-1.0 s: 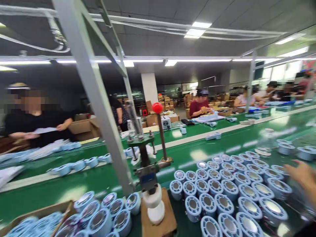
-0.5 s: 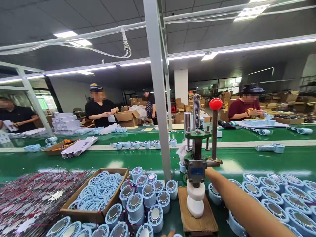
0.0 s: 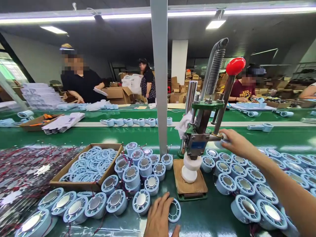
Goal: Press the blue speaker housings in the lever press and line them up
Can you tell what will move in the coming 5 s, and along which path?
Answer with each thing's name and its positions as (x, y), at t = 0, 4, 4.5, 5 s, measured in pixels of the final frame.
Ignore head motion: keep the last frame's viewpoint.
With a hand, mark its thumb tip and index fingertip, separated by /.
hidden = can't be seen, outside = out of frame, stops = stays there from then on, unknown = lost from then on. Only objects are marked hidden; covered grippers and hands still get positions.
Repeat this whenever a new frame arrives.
blue speaker housing: (173, 210) hidden hidden (202, 217)
blue speaker housing: (142, 201) (142, 201) (161, 213) (175, 222)
blue plastic ring: hidden hidden (101, 172) (170, 220)
left hand: (168, 226)/(172, 200) (97, 170)/(93, 171) (102, 176)/(100, 170) (155, 235)/(171, 206)

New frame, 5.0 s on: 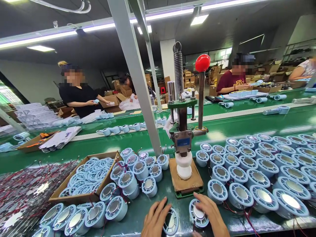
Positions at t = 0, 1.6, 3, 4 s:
blue speaker housing: (199, 213) (215, 192) (215, 192) hidden
blue speaker housing: (170, 222) (180, 204) (182, 173) (207, 202)
blue speaker housing: (149, 186) (149, 186) (157, 199) (162, 195)
blue plastic ring: (170, 221) (180, 203) hidden hidden
left hand: (157, 236)/(170, 207) (183, 209)/(174, 190) (155, 210)/(162, 192) (91, 171)/(90, 173)
right hand: (195, 225)/(194, 207) (206, 183)/(192, 157) (200, 132)/(213, 108) (210, 211)/(196, 199)

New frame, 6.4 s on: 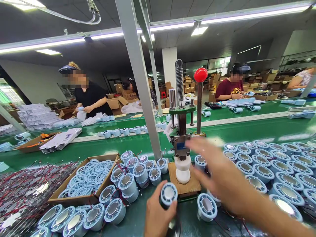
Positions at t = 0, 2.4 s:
blue speaker housing: (168, 195) (186, 220)
left hand: (174, 203)/(168, 184) (167, 213)/(167, 192)
right hand: (194, 167)/(185, 147) (185, 232)/(178, 208)

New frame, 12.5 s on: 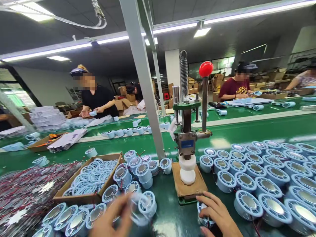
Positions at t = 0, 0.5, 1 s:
blue speaker housing: (147, 204) (164, 212) (180, 219)
blue plastic ring: (137, 207) (159, 213) (180, 218)
right hand: (205, 221)/(202, 218) (212, 222)/(204, 207) (207, 228)/(202, 204)

